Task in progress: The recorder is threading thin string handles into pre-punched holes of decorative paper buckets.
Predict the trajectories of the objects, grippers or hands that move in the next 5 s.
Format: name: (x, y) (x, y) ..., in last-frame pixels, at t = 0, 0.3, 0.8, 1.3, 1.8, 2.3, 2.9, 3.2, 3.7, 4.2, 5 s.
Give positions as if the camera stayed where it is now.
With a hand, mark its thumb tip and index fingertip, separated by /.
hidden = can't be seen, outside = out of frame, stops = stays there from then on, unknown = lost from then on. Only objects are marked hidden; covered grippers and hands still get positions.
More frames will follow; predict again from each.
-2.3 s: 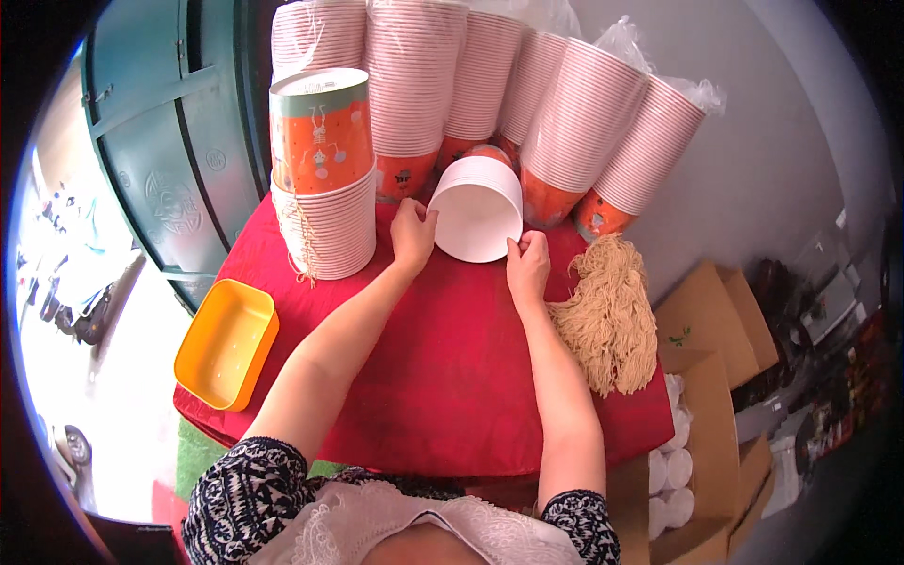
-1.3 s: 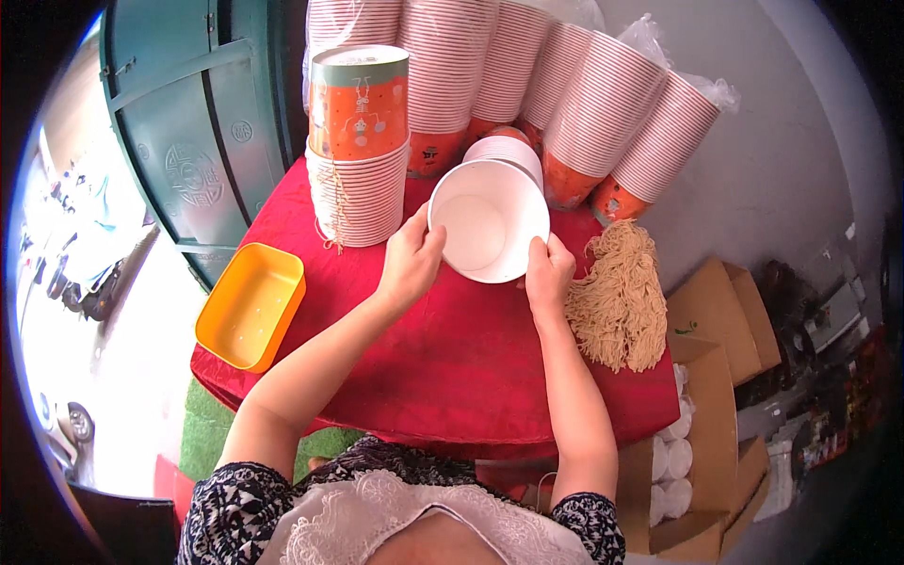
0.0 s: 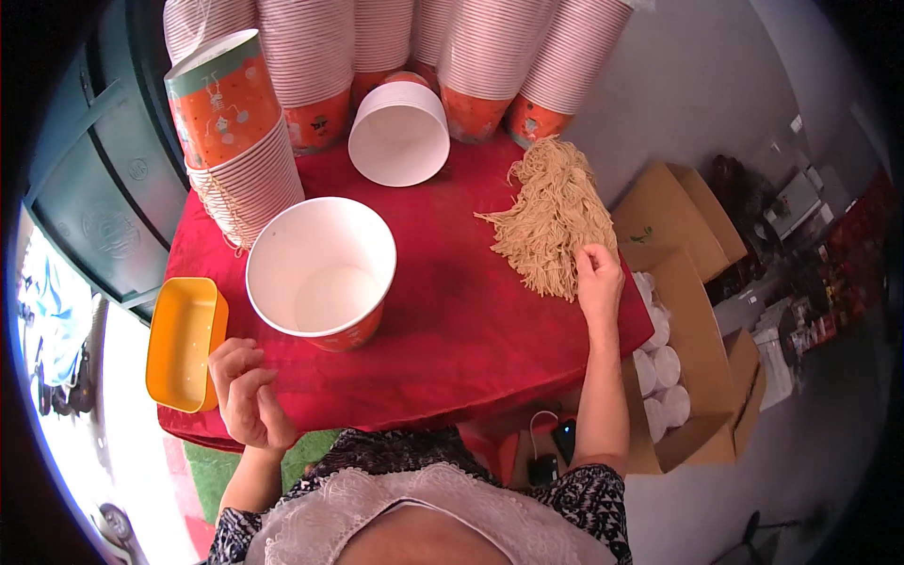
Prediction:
orange decorated paper bucket: (323, 274) (323, 274) (323, 274) (323, 274) (323, 274) (323, 274) (323, 274) (323, 274) (323, 274) (326, 267) (302, 225)
thin tan string: hidden hidden hidden (459, 324) (453, 326) (458, 329) (476, 306) (475, 306) (474, 307) (473, 310) (472, 292)
left hand: (270, 379)/(268, 373) (282, 381)/(286, 383) (292, 385)/(298, 389) (339, 390)/(342, 398) (379, 361)/(381, 339) (357, 363)/(353, 364) (308, 370)/(309, 376) (307, 373)/(310, 376) (322, 302)/(339, 263) (373, 307)/(367, 310) (343, 268)/(335, 267)
right hand: (578, 251)/(579, 254) (563, 268)/(563, 260) (539, 288)/(545, 287) (403, 384)/(406, 382) (412, 359)/(405, 368) (397, 355)/(403, 361) (400, 314)/(409, 327) (397, 312)/(408, 324) (392, 305)/(397, 311) (391, 305)/(395, 313) (354, 259)/(352, 274)

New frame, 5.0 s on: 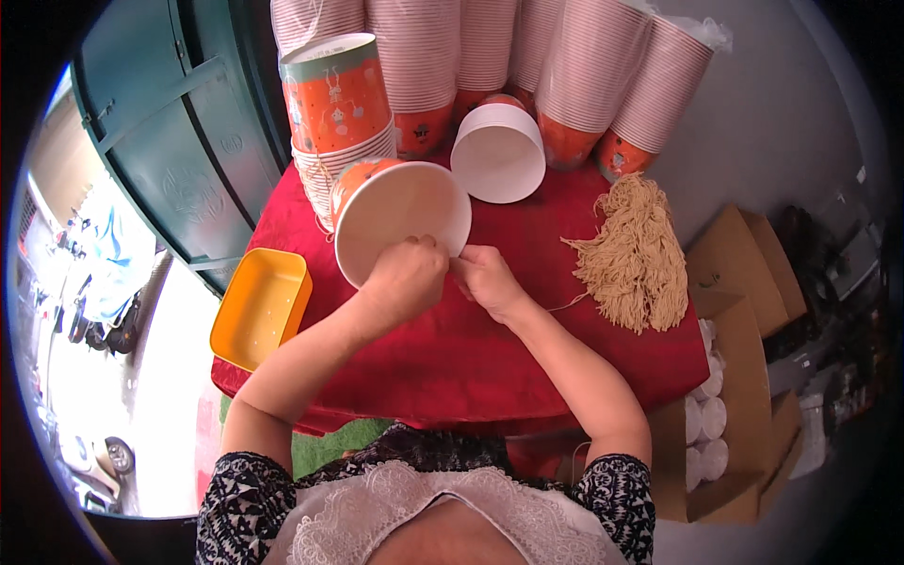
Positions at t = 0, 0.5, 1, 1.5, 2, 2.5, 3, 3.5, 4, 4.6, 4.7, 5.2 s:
orange decorated paper bucket: (400, 222) (401, 238) (410, 232) (417, 231) stops
thin tan string: (551, 309) (543, 312) (546, 313) (561, 309) (538, 285) (474, 345) stops
left hand: (434, 267)/(426, 265) (433, 283)/(429, 282) (450, 274)/(449, 274) (457, 271)/(456, 279) (464, 283)/(462, 278) (456, 283)/(458, 280) (456, 283)/(457, 281) (455, 269)/(454, 272) (453, 273)/(453, 271) (451, 275)/(453, 266) (453, 274)/(458, 263) (451, 274)/(450, 261)
right hand: (446, 261)/(441, 275) (453, 268)/(465, 277) (461, 265)/(473, 275) (473, 272)/(477, 277) (462, 291)/(468, 293) (476, 263)/(472, 254) (468, 270)/(467, 264) (467, 274)/(469, 270) (467, 276)/(468, 271) (471, 265)/(464, 254) stops

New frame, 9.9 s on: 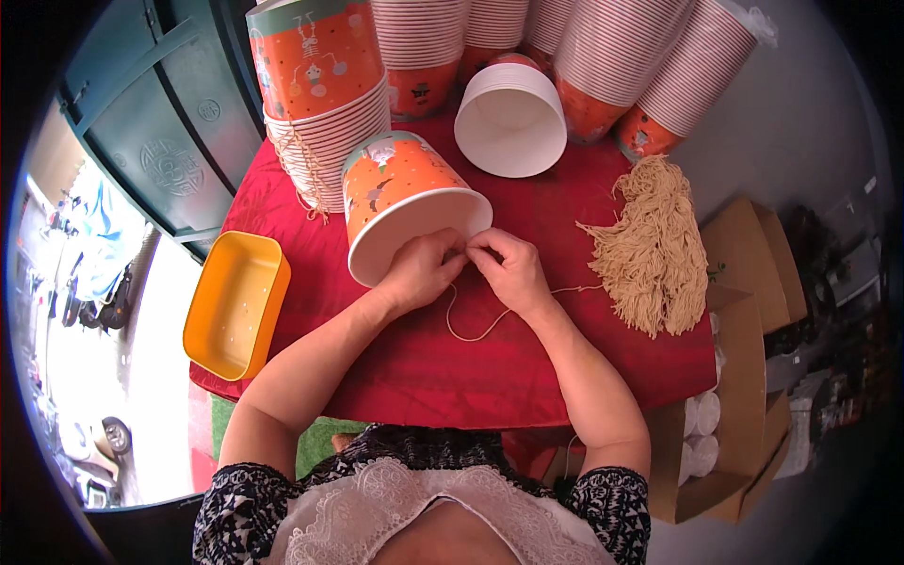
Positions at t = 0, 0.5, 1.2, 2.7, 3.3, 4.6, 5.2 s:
right hand: (472, 250)/(473, 244) (474, 250)/(472, 244) (475, 246)/(478, 243) (481, 244)/(473, 228) (484, 245)/(473, 227) (487, 267)/(479, 249) (477, 259)/(473, 245)

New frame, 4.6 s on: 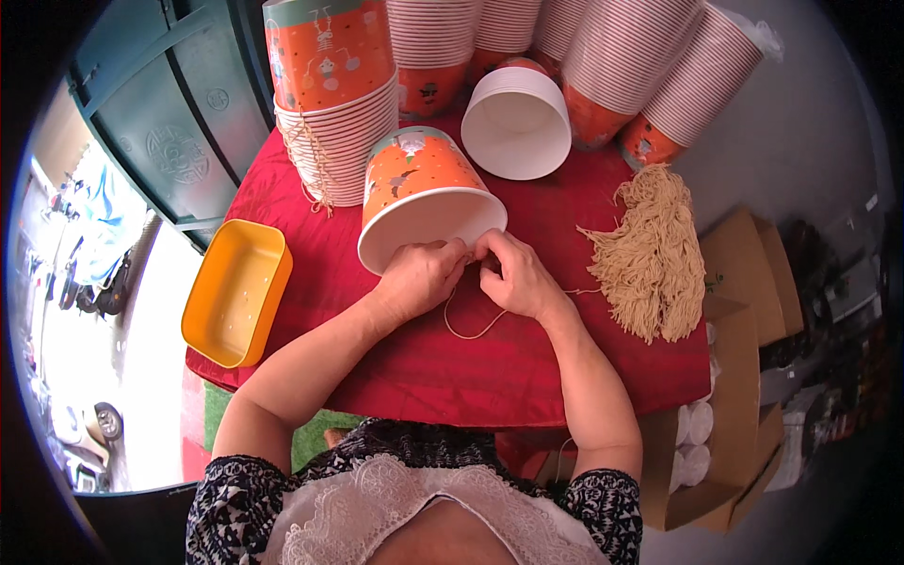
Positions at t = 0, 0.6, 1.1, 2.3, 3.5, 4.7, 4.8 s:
orange decorated paper bucket: (428, 199) (425, 199) (425, 199) (416, 201) (414, 200) (400, 206) (401, 206)
left hand: (462, 261)/(455, 257) (460, 262)/(456, 256) (458, 260)/(450, 256) (448, 237)/(440, 239) (452, 256)/(454, 259) (453, 251)/(451, 252) (454, 248)/(451, 248)
right hand: (487, 267)/(480, 249) (477, 258)/(474, 244) (477, 260)/(475, 249) (484, 266)/(488, 267) (476, 269)/(474, 262) (508, 250)/(512, 249) (509, 241)/(510, 236)

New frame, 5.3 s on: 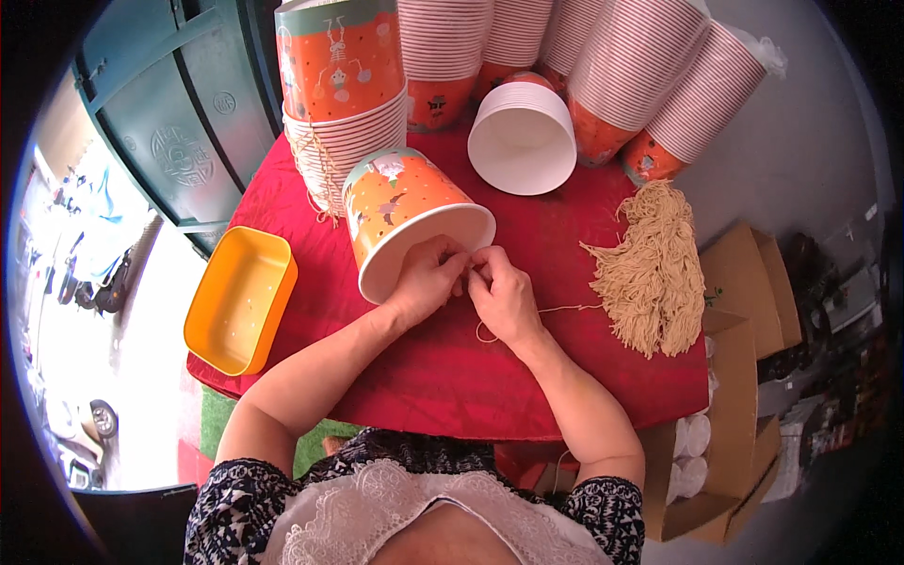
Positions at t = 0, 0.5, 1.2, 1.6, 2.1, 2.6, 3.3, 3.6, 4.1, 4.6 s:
left hand: (466, 258)/(465, 267) (459, 256)/(463, 267) (447, 272)/(449, 264) (452, 274)/(448, 270) (450, 272)/(448, 270) (450, 272)/(448, 269) (453, 285)/(451, 279) (455, 278)/(450, 275) (448, 269)/(445, 269) (449, 267)/(440, 268)

